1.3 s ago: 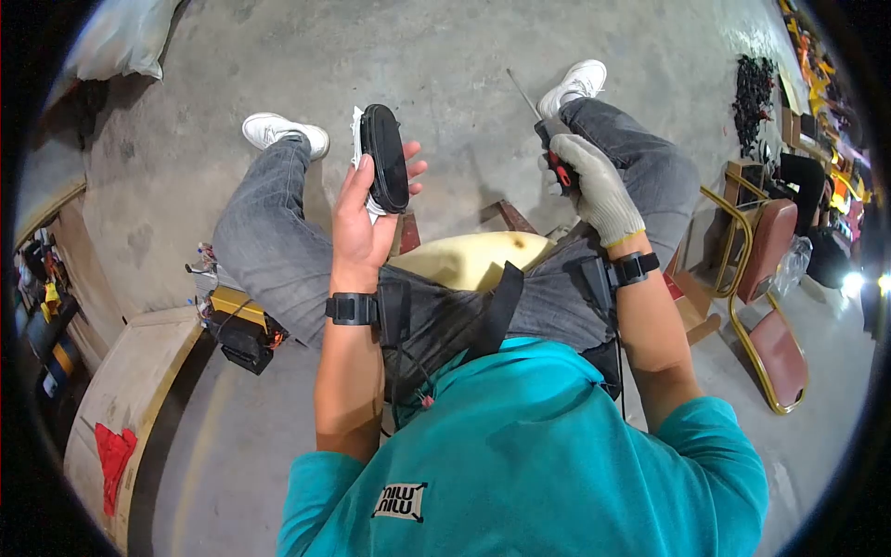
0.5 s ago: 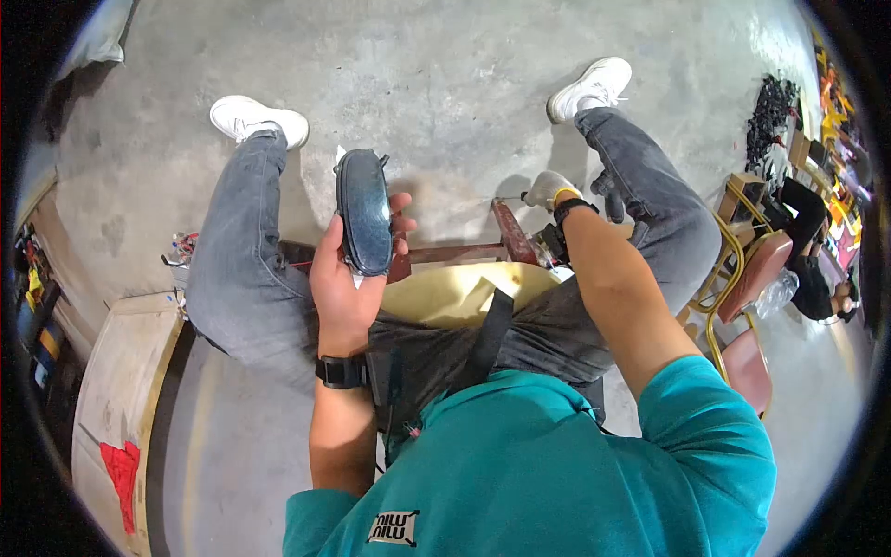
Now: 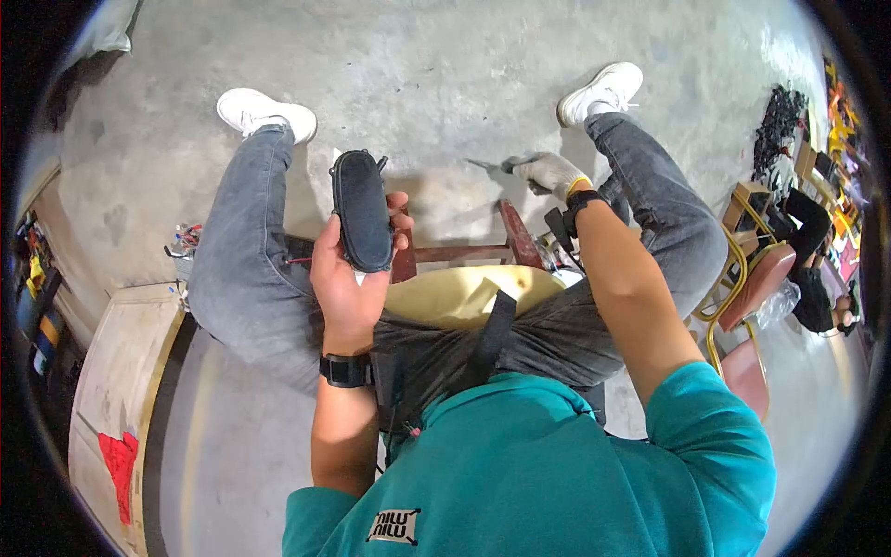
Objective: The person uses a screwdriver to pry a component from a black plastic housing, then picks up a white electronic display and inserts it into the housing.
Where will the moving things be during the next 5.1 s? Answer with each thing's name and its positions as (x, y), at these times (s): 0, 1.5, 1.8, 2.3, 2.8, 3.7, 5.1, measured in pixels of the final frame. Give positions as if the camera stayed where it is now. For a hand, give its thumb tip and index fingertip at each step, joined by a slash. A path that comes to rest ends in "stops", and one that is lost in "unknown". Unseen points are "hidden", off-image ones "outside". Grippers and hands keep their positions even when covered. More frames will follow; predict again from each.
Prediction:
red and black screwdriver: (512, 166) (573, 235) (570, 290) (571, 309) (576, 280) (581, 280) (593, 284)
black oval plastic housing: (362, 210) (468, 270) (474, 266) (469, 261) (484, 266) (495, 269) (518, 281)
white electronic display: hidden (465, 253) (474, 246) (465, 241) (483, 249) (488, 255) (443, 270)
left hand: (329, 215)/(377, 186) (464, 279)/(473, 244) (474, 272)/(484, 243) (471, 265)/(475, 242) (489, 273)/(490, 250) (497, 277)/(502, 247) (433, 261)/(462, 253)
right hand: (515, 171)/(512, 174) (606, 240)/(571, 228) (605, 298)/(574, 273) (600, 314)/(576, 296) (593, 277)/(574, 273) (599, 275)/(580, 260) (577, 280)/(563, 258)

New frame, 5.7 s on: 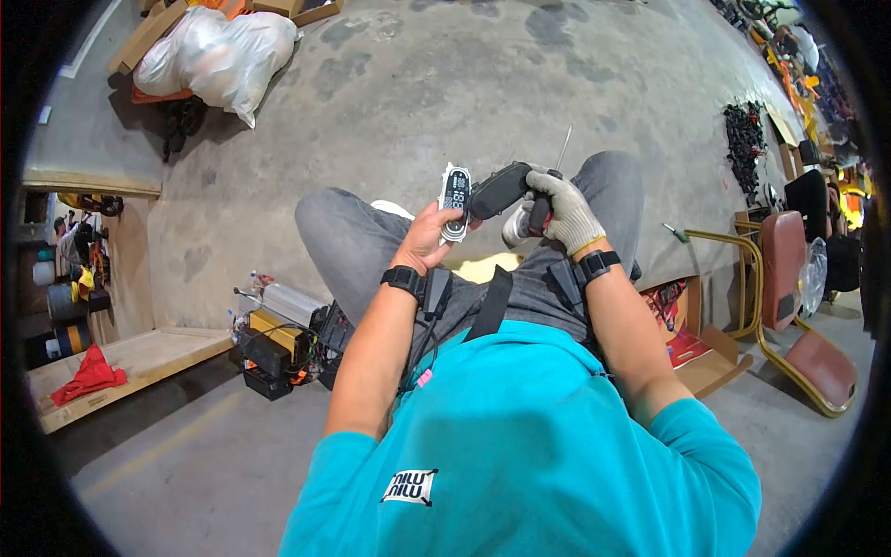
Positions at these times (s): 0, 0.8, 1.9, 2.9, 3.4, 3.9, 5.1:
red and black screwdriver: (548, 191) (541, 195) (536, 195) (529, 191) stops
black oval plastic housing: (500, 191) (500, 213) (489, 221) (484, 223) stops
white electronic display: (455, 203) (463, 212) (473, 208) (474, 205) (473, 197) (473, 198) hidden
left hand: (459, 207)/(468, 197) (444, 190)/(472, 198) (459, 193)/(490, 204) (489, 229)/(495, 215) stops
right hand: (532, 176)/(525, 173) (523, 186)/(511, 176) (518, 196)/(502, 188) (508, 194)/(498, 185) (507, 196)/(501, 192) (507, 199)/(502, 195) (507, 186)/(498, 192)

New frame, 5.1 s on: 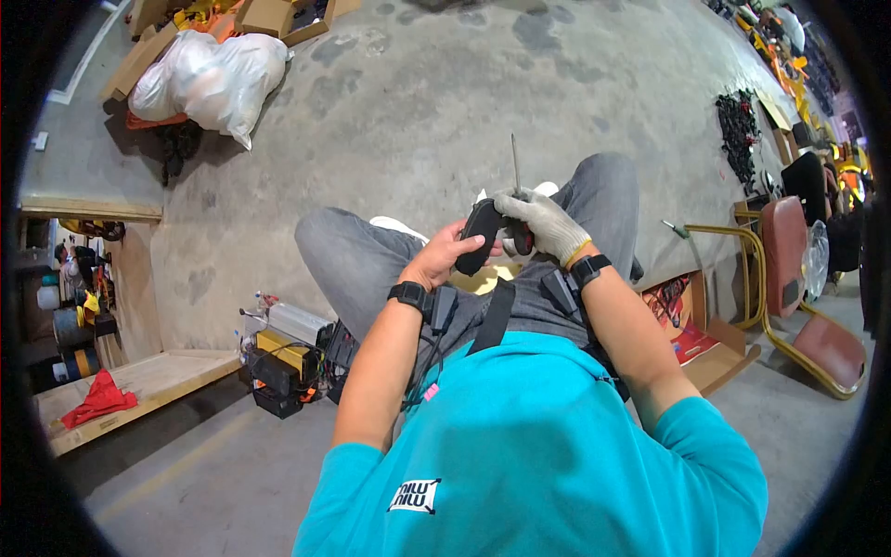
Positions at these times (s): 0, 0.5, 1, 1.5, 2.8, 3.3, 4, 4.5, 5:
red and black screwdriver: (521, 205) (527, 203) (529, 204) (521, 204) (518, 207) (532, 203) (500, 218) (500, 208) (494, 201)
black oval plastic housing: (477, 235) (478, 231) (478, 232) (479, 235) (482, 238) (489, 219) (470, 240) (431, 226) (436, 227)
left hand: (485, 238)/(492, 225) (483, 234)/(490, 219) (485, 237)/(490, 219) (487, 238)/(495, 224) (492, 241)/(498, 231) (484, 233)/(488, 225) (474, 215)/(483, 210) (426, 202)/(432, 201) (436, 213)/(439, 207)
right hand: (501, 196)/(493, 203) (506, 195)/(502, 205) (513, 184)/(499, 193) (502, 199)/(492, 206) (499, 207)/(494, 208) (510, 189)/(508, 196) (479, 220)/(479, 219) (486, 196)/(486, 200) (494, 204)/(495, 208)

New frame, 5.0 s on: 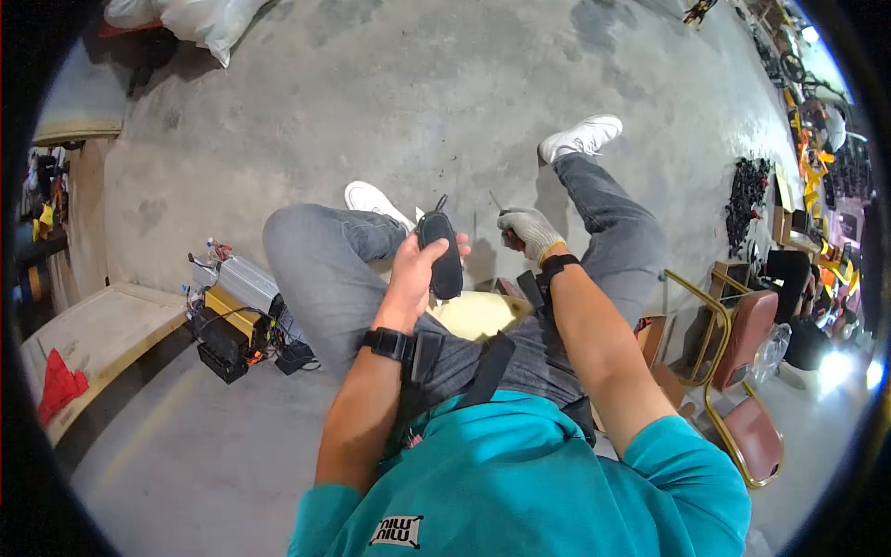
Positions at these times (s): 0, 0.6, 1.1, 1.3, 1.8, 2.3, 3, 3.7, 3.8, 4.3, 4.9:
red and black screwdriver: (504, 217) (506, 215) (508, 213) (510, 202) (514, 242) (521, 286) stops
black oval plastic housing: (440, 253) (444, 249) (443, 245) (447, 246) (433, 237) stops
left hand: (444, 239)/(448, 228) (447, 248)/(450, 231) (445, 238)/(425, 204) (449, 240)/(457, 223) (432, 225)/(443, 217) (426, 221)/(444, 221) (432, 227)/(440, 226) stops
right hand: (502, 220)/(502, 225) (505, 219)/(505, 223) (506, 216)/(506, 221) (510, 206)/(508, 208) (527, 267)/(519, 234) (537, 314)/(524, 278) stops

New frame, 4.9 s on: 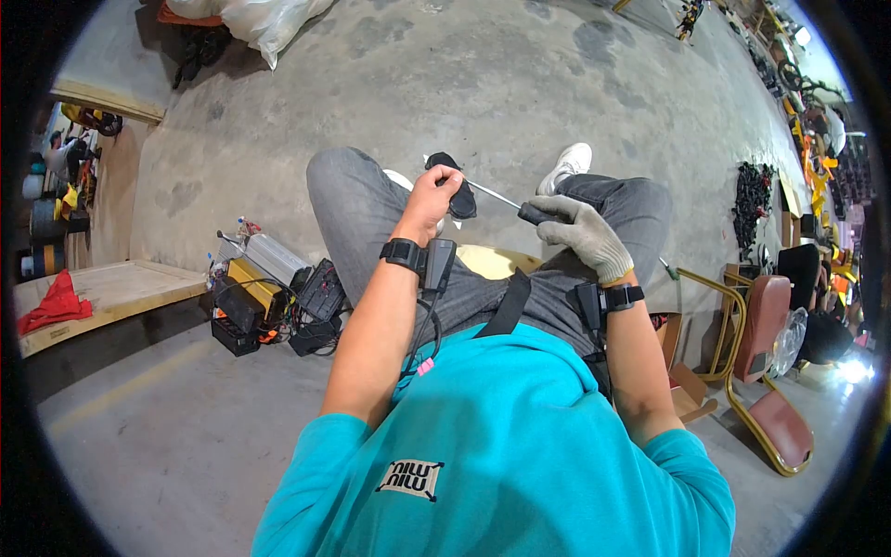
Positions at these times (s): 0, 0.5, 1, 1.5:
red and black screwdriver: (529, 212) (530, 208) (538, 195) (547, 184)
left hand: (459, 172)/(461, 178) (459, 174)/(461, 179) (459, 176)/(461, 182) (456, 177)/(443, 153)
right hand: (546, 231)/(532, 209) (557, 220)/(548, 200) (566, 198)/(562, 188) (576, 195)/(571, 183)

